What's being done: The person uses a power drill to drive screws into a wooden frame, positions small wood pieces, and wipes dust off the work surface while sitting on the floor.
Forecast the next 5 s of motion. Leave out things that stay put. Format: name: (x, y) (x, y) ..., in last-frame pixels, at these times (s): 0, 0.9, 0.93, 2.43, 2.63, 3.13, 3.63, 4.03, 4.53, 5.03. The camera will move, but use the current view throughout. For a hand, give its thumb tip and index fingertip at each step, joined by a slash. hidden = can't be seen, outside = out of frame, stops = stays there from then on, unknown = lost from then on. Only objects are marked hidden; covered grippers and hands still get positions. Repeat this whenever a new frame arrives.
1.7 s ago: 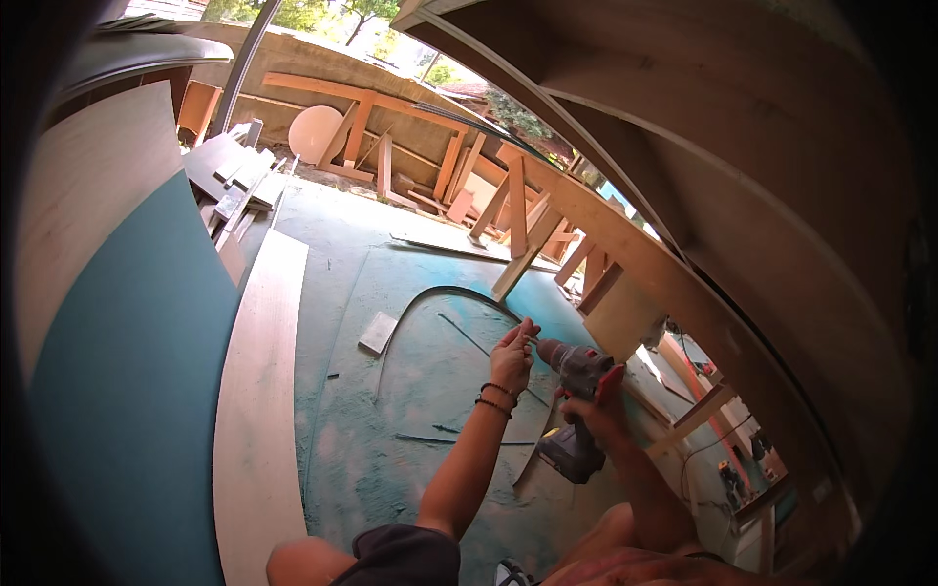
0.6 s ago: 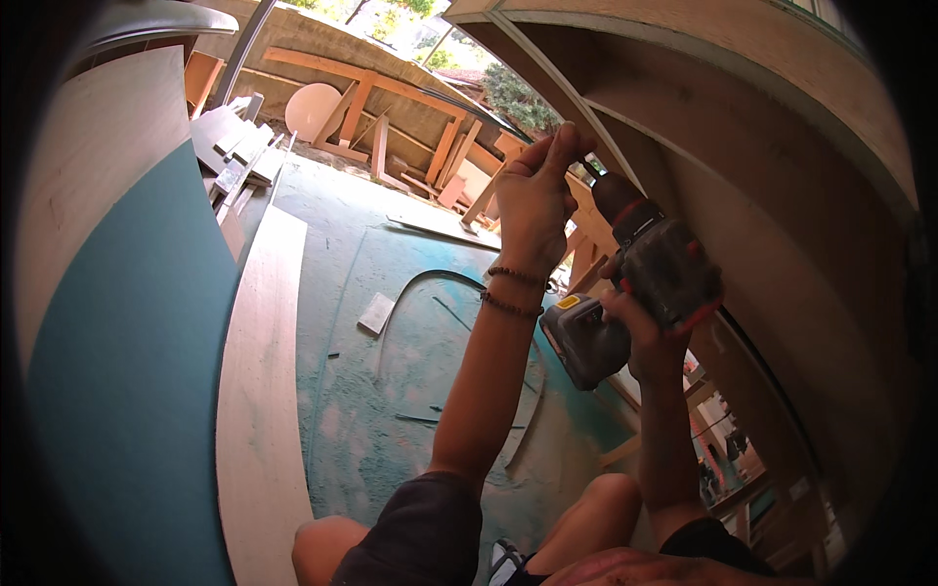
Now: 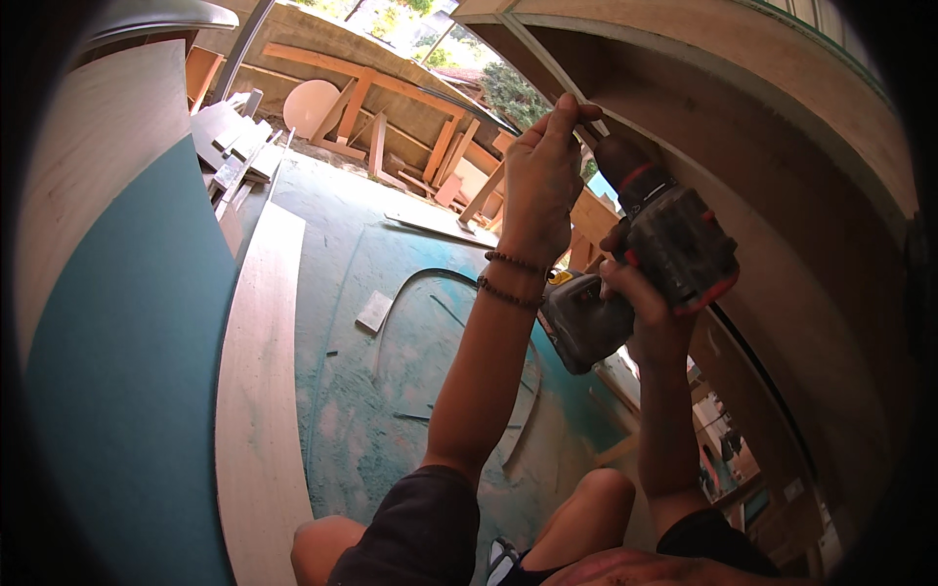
cordless power drill: (651, 267) (660, 174) (659, 173) (664, 179) (669, 169) (658, 168) (650, 160) (642, 165) (614, 173) (639, 392)
left hand: (568, 103)/(595, 116) (565, 47)/(578, 43) (563, 46)/(577, 42) (577, 73)/(555, 75) (577, 78)/(552, 75) (574, 60)/(549, 78) (571, 59)/(547, 68) (585, 66)/(583, 75) (567, 78)/(548, 87) (586, 104)/(559, 92)
right hand: (608, 267)/(625, 236) (632, 167)/(637, 141) (636, 168)/(640, 141) (649, 151)/(648, 146) (645, 145)/(645, 138) (639, 141)/(640, 135) (628, 128)/(627, 119) (618, 134)/(621, 130) (595, 126)/(583, 122) (621, 405)/(634, 383)

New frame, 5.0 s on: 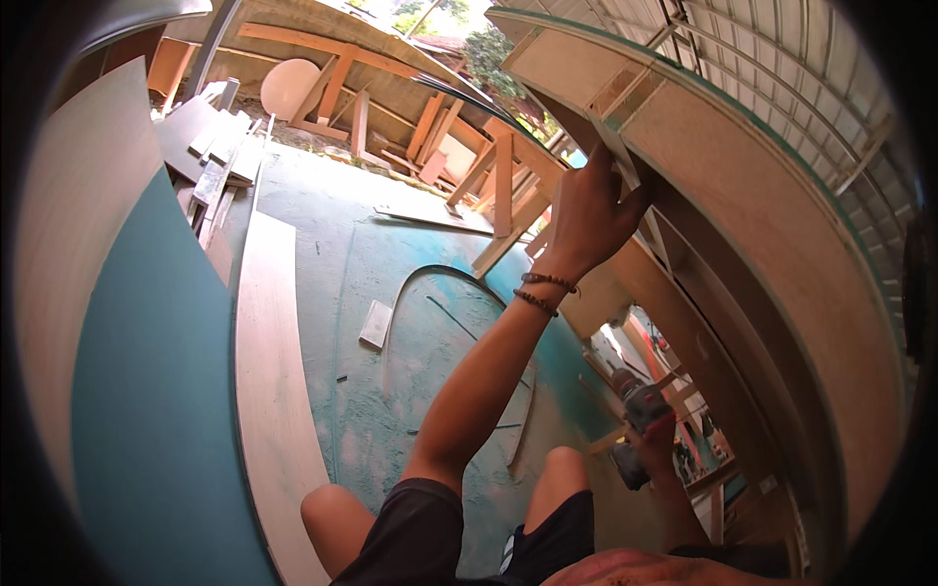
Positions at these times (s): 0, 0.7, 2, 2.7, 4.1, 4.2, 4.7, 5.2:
cordless power drill: (639, 422) (655, 574) (692, 387) (696, 319) (703, 305) (701, 306) (708, 305) (717, 322)
left hand: (643, 189)/(613, 165) (660, 203)/(638, 169) (658, 174)/(609, 157) (646, 178)/(618, 158) (648, 177)/(622, 157) (648, 178)/(618, 162) (648, 182)/(619, 166) (654, 185)/(622, 167)
right hand: (623, 433)/(635, 413) (636, 576)/(637, 578) (687, 371)/(691, 352) (692, 283)/(690, 272) (721, 277)/(704, 268) (727, 275)/(704, 265) (720, 281)/(705, 279) (740, 279)/(726, 296)

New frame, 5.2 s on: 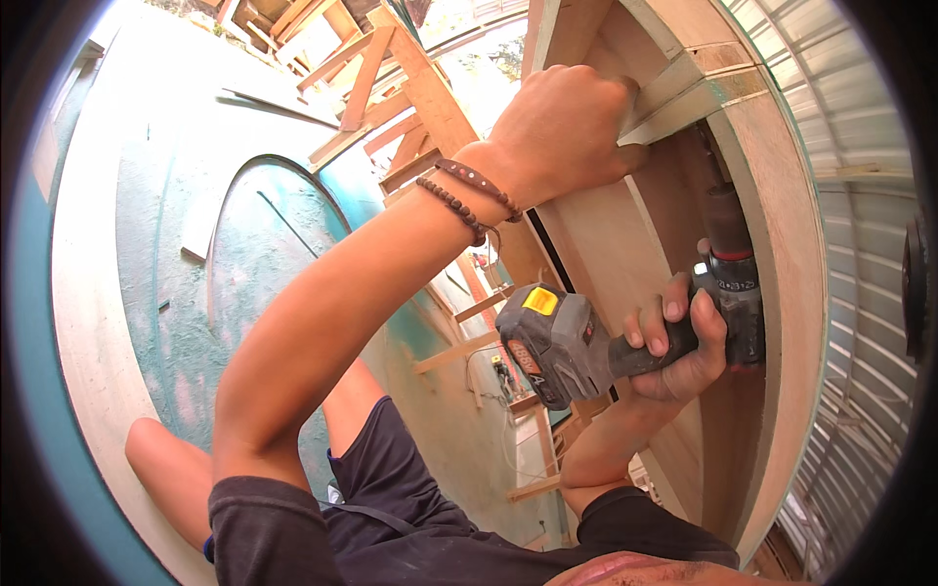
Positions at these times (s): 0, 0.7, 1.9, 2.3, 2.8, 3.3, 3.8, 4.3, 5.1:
cordless power drill: (667, 325) (649, 351) (351, 363) (304, 434) stops
long curved edging strip: (296, 163) (296, 163) (296, 163) (296, 163) (279, 208) (255, 202) (376, 122) stops
small thin brown shim piece: hidden hidden hidden hidden hidden hidden (267, 282) (442, 50) (697, 61)
handful of screws: hidden hidden hidden (221, 390) (212, 399) (202, 409) stops
left hand: (631, 153)/(600, 116) (624, 162)/(594, 118) (233, 390)/(231, 396) (225, 389)/(221, 391) (218, 384)/(215, 382) (244, 319)/(242, 338) (248, 269)/(239, 265) (393, 87)/(392, 29) (686, 47)/(663, 42)
right hand: (709, 297)/(685, 304) (701, 320)/(678, 326) (328, 363)/(339, 354) (284, 424)/(296, 388) (209, 315)/(222, 316) (239, 357)/(236, 356) (276, 274)/(268, 273) (567, 182)/(610, 126) (721, 166)/(706, 142)

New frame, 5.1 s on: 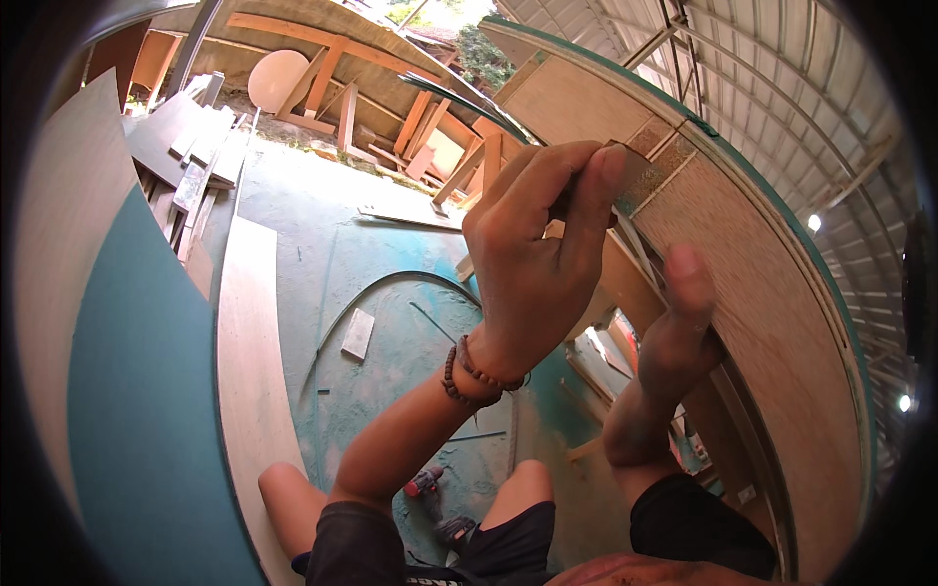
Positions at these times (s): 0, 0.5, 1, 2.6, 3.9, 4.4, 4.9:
cordless power drill: (435, 507) (435, 507) (435, 507) (547, 446) (703, 344) (690, 367) (691, 370)
small thin brown shim piece: (629, 166) (621, 154) (611, 157) hidden hidden hidden hidden
left hand: (606, 165)/(599, 164) (603, 156)/(592, 149) (604, 168)/(594, 155) (593, 189)/(596, 163) (648, 202)/(646, 190) (585, 221)/(598, 212) (548, 199)/(569, 199)
right hand: (681, 255)/(674, 232) (666, 253)/(652, 253) (671, 246)/(651, 252) (541, 440)/(544, 433) (698, 324)/(699, 329) (687, 342)/(686, 348) (690, 352)/(684, 352)

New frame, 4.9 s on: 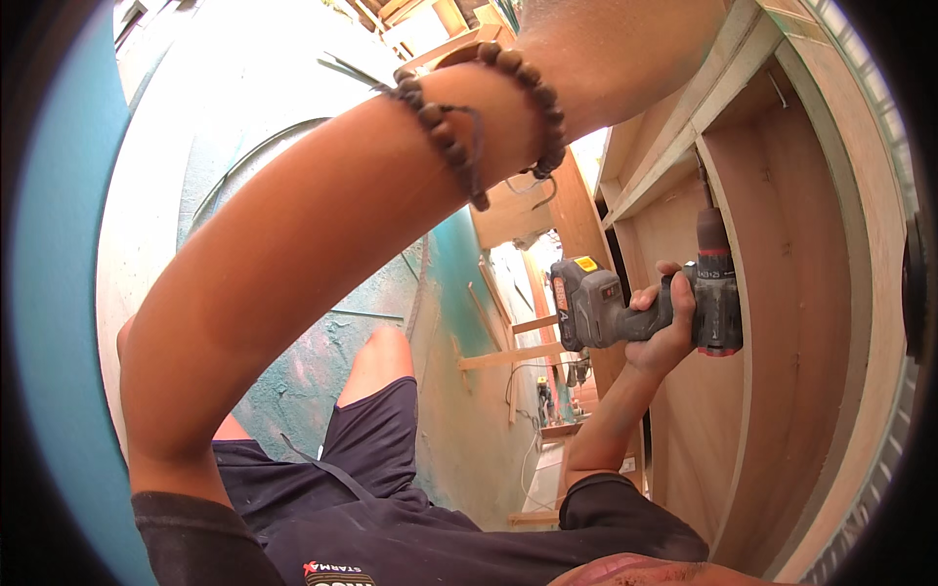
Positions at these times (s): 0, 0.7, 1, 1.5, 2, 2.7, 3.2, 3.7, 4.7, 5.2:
cordless power drill: (667, 305) (657, 305) (663, 310) (662, 314) (653, 312) (658, 314) (660, 312) (662, 309) (748, 331) (741, 298)
small thin brown shim piece: hidden hidden outside outside (730, 9) hidden hidden hidden hidden hidden
left hand: outside outside outside (705, 7)/outside (681, 42)/(691, 32) (681, 19)/(752, 17) (717, 23)/(768, 17) (728, 18)/(762, 10) (735, 121)/(701, 68) (735, 121)/(682, 84)
right hand: (681, 280)/(670, 279) (688, 289)/(670, 282) (692, 294)/(667, 291) (688, 298)/(664, 295) (683, 299)/(665, 296) (673, 296)/(657, 293) (672, 295)/(656, 292) (671, 291)/(653, 290) (691, 297)/(724, 278) (712, 277)/(752, 267)

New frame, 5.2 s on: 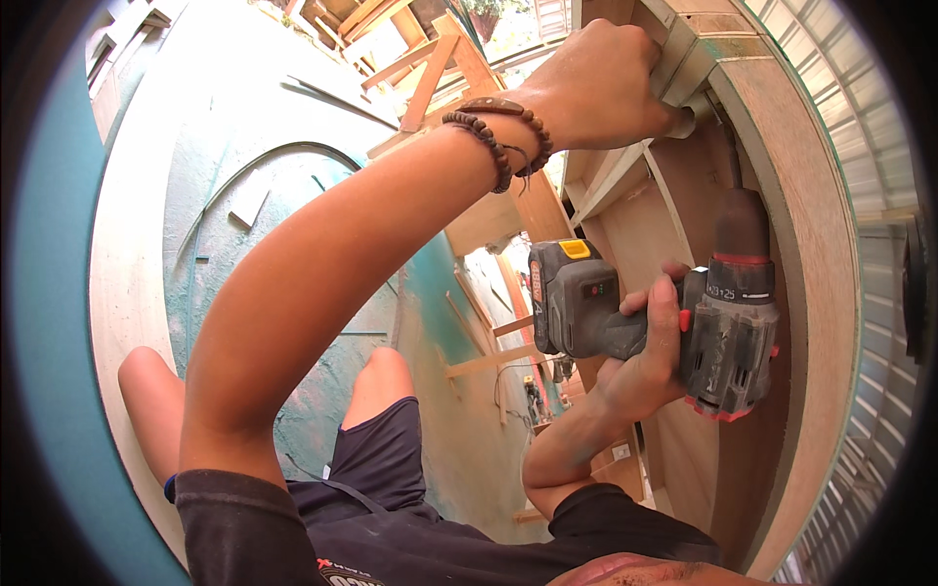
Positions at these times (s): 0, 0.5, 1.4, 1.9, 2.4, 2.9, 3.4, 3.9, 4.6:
cordless power drill: (677, 315) (676, 318) (693, 337) (692, 336) (689, 331) (681, 316) (662, 295) (625, 309) (612, 295)
left hand: (680, 133)/(628, 99) (682, 132)/(629, 95) (683, 147)/(642, 107) (683, 144)/(643, 106) (681, 131)/(644, 99) (681, 132)/(641, 102) (646, 115)/(599, 82) (649, 105)/(592, 91) (669, 104)/(636, 83)
right hand: (660, 284)/(701, 268) (663, 286)/(701, 268) (692, 325)/(700, 295) (698, 341)/(713, 314) (691, 327)/(729, 251) (680, 310)/(706, 243) (641, 275)/(659, 241) (591, 294)/(618, 254) (600, 278)/(618, 267)

